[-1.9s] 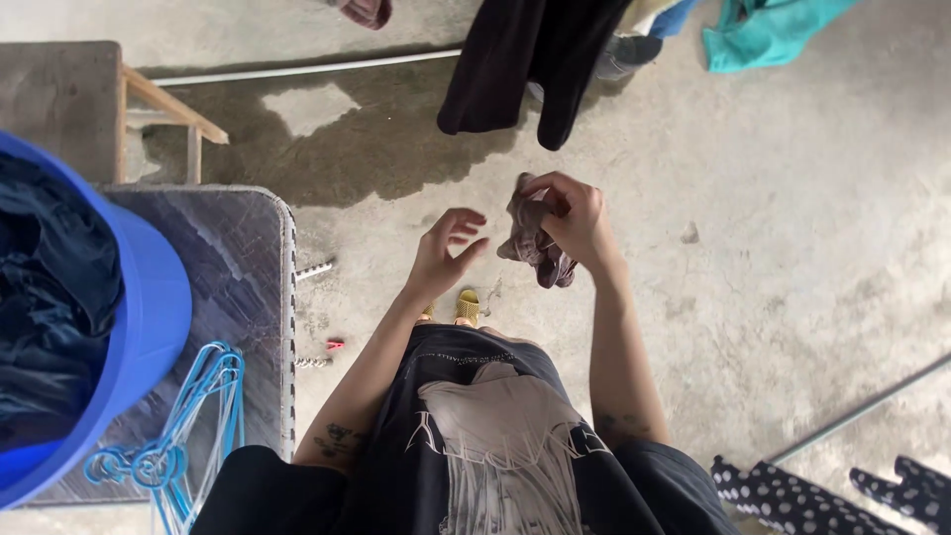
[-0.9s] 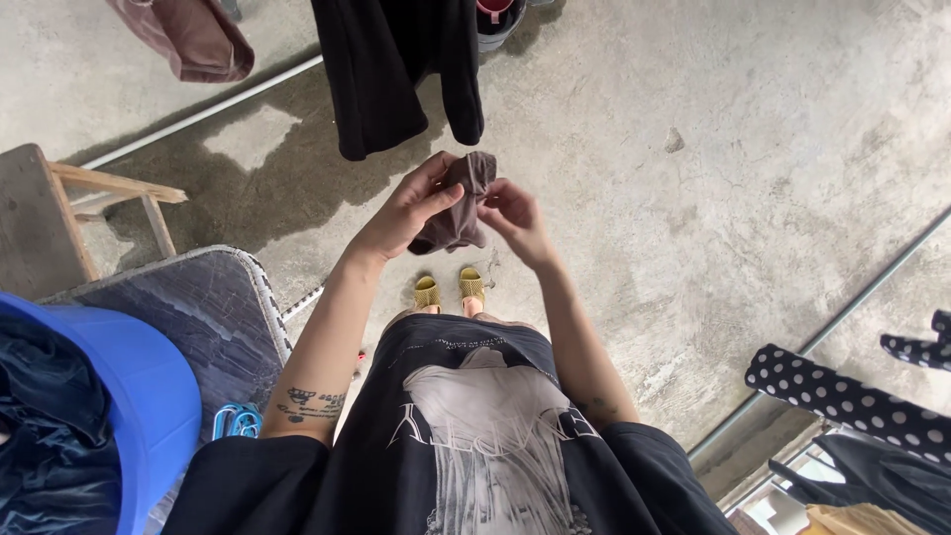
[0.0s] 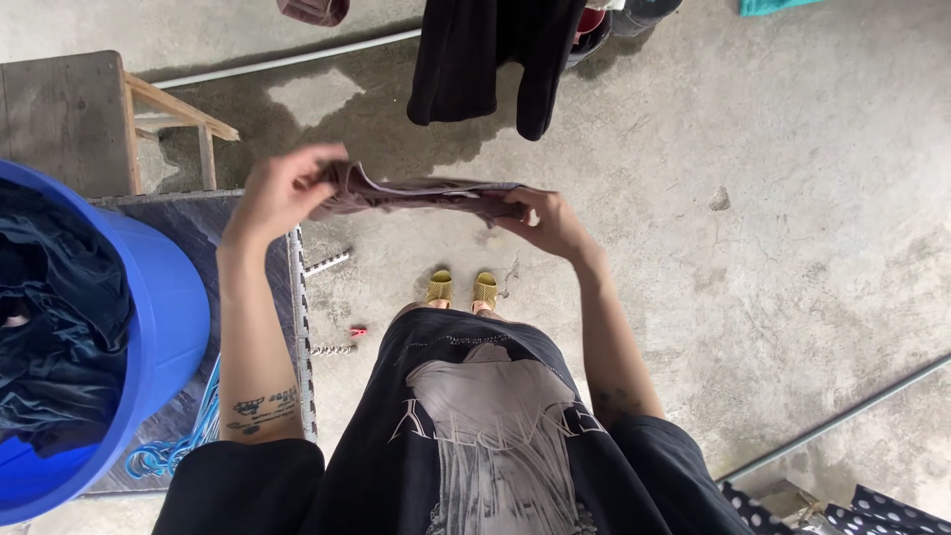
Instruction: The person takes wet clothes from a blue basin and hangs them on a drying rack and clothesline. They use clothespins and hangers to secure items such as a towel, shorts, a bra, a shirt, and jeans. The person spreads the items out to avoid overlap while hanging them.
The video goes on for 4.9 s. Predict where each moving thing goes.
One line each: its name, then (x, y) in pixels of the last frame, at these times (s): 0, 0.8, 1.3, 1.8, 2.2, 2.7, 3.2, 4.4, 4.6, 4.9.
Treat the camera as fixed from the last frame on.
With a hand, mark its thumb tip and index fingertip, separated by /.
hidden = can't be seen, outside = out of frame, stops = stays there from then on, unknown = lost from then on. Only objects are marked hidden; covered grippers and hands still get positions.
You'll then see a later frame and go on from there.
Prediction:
brown underwear: (423, 195) (607, 144) (562, 194) (632, 191) (717, 113) outside outside outside outside outside
left hand: (336, 196)/(349, 158) (489, 136)/(503, 115) (493, 167)/(495, 162) (545, 161)/(558, 155) (598, 109)/(604, 95) outside outside unknown
right hand: (494, 225)/(499, 207) (700, 199)/(697, 195) (664, 210)/(661, 206) (718, 204)/(727, 191) (845, 97)/(839, 91) outside outside outside outside outside

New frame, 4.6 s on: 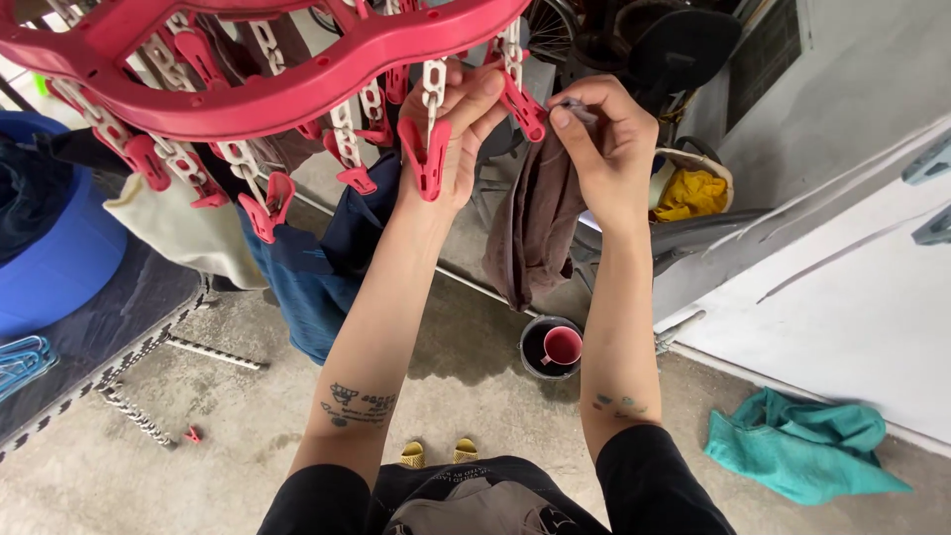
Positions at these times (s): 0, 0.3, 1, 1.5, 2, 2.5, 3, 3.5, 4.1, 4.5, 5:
brown underwear: (535, 211) (521, 208) (514, 189) (435, 273) (468, 233) (491, 183) (454, 239) (425, 238) (414, 239) (410, 248) (492, 208)
red round peg hanger: (253, 59) (260, 68) (236, 85) (222, 92) (244, 98) (244, 98) (220, 111) (250, 108) (293, 102) (307, 109) (434, 76)
left hand: (496, 86)/(468, 78) (513, 108)/(488, 66) (421, 229)/(414, 222) (470, 243)/(454, 235) (418, 307)/(406, 303) (432, 243)/(435, 228) (435, 219)/(442, 201) (415, 195)/(425, 168) (399, 174)/(385, 170) (396, 175)/(394, 165) (412, 369)/(405, 316)
right hand: (555, 106)/(556, 103) (549, 90)/(549, 90) (609, 64)/(607, 53) (429, 128)/(481, 76) (453, 179)/(465, 153) (513, 151)/(545, 96) (430, 132)/(435, 92) (466, 128)/(484, 124) (435, 141)/(462, 143) (440, 153)/(460, 141) (361, 418)/(349, 422)

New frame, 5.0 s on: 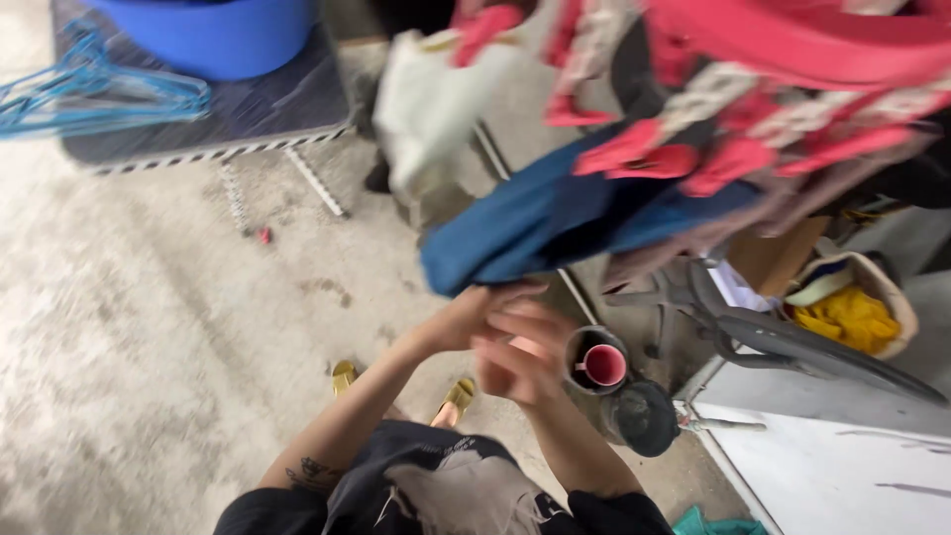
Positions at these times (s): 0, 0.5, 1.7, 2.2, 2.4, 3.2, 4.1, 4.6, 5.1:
navy blue shorts: hidden hidden outside outside outside outside outside outside (44, 300)
left hand: (531, 328)/(556, 276) (203, 295)/(204, 280) (99, 79)/(100, 67) (93, 0)/outside (138, 1)/outside (82, 25)/(77, 31) outside outside outside
right hand: (477, 347)/(472, 348) (259, 263)/(261, 241) outside (134, 45)/(104, 27) (158, 32)/outside outside outside outside outside

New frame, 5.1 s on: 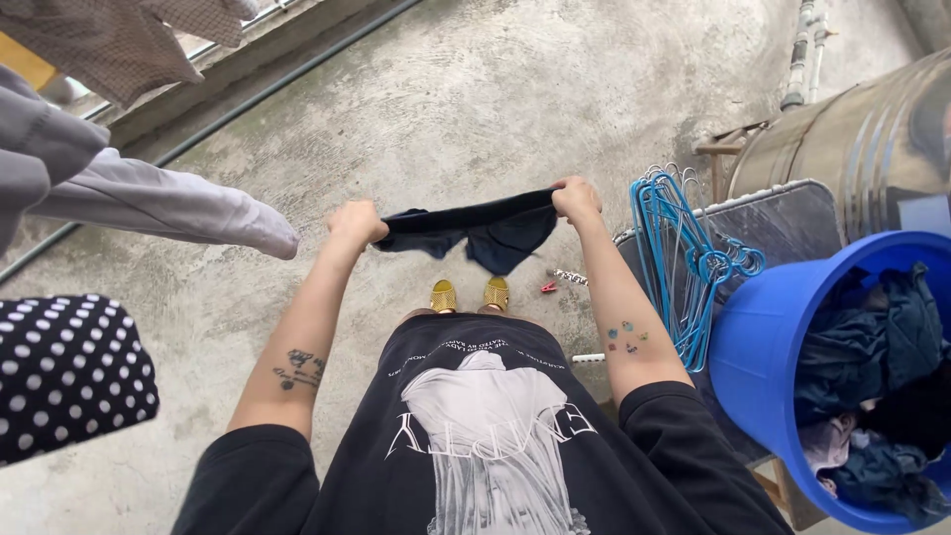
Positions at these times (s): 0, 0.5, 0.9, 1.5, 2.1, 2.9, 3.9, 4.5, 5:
navy blue shorts: (473, 230) (486, 75) (480, 244) (520, 198) (506, 234) (562, 222) (547, 210) (524, 190) (518, 199)
blue plastic hanger: hidden hidden hidden hidden (683, 264) (680, 270) (607, 209) (535, 177) (523, 172)
left hand: (378, 221)/(368, 216) (399, 145)/(383, 126) (379, 192)/(395, 185) (409, 233)/(434, 216) (493, 222)/(498, 213) (522, 219)/(520, 205) (526, 193)/(530, 166) (440, 180)/(457, 168) (461, 198)/(453, 186)
right hand: (561, 196)/(547, 190) (633, 127)/(642, 97) (575, 189)/(556, 174) (606, 251)/(589, 236) (646, 258)/(653, 245) (708, 293)/(721, 285) (654, 201)/(600, 214) (546, 161)/(574, 192) (548, 161)/(559, 173)

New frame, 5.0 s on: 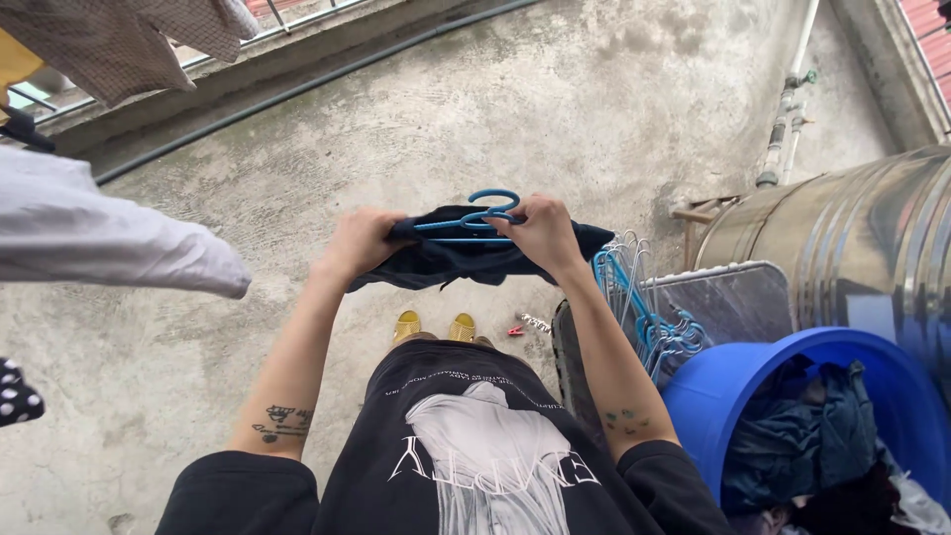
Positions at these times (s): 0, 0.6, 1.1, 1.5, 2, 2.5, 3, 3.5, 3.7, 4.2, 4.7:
navy blue shorts: (461, 253) (446, 142) outside outside outside outside outside stops
blue plastic hanger: (473, 226) (456, 53) outside outside outside outside hidden hidden hidden hidden hidden
gray shorts on wire hanger: (131, 42) (131, 42) (131, 42) (131, 42) (131, 42) (131, 42) (131, 42) (131, 42) (90, 35) (127, 51) (210, 33)
left hand: (410, 242)/(405, 229) (363, 80)/(369, 50) outside outside outside outside outside outside outside outside outside
right hand: (494, 220)/(505, 232) (561, 92)/(555, 71) outside outside outside outside outside outside outside outside outside

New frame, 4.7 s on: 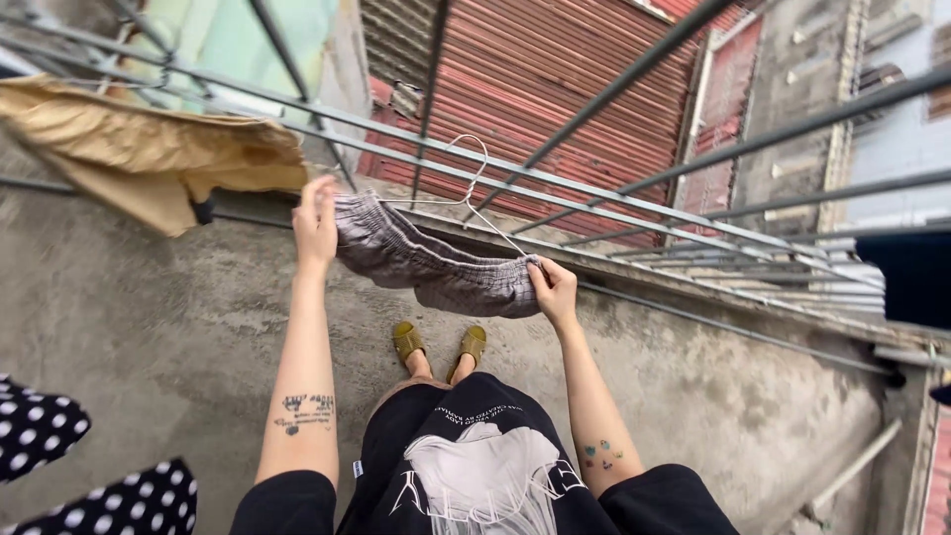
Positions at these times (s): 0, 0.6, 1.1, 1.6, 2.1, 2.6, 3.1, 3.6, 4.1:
gray shorts on wire hanger: (434, 265) (505, 244) (482, 249) (489, 231) stops
tan shorts on wire hanger: (149, 152) (149, 152) (149, 152) (149, 152) (188, 170) (219, 182) (281, 200) (278, 195) (347, 196)
left hand: (327, 184)/(331, 173) (454, 182)/(452, 162) (425, 246)/(405, 215) (267, 218)/(254, 199) (33, 94)/(5, 74) (74, 94)/(45, 78) (212, 127)/(206, 116) (209, 158)/(204, 140) (440, 250)/(450, 234)
right hand: (530, 264)/(527, 256) (609, 261)/(611, 254) (578, 255)/(592, 230) (330, 197)/(325, 177) (244, 133)/(258, 141) (260, 137)/(265, 145) (366, 196)/(366, 197) (347, 199)/(347, 193) (488, 258)/(500, 238)

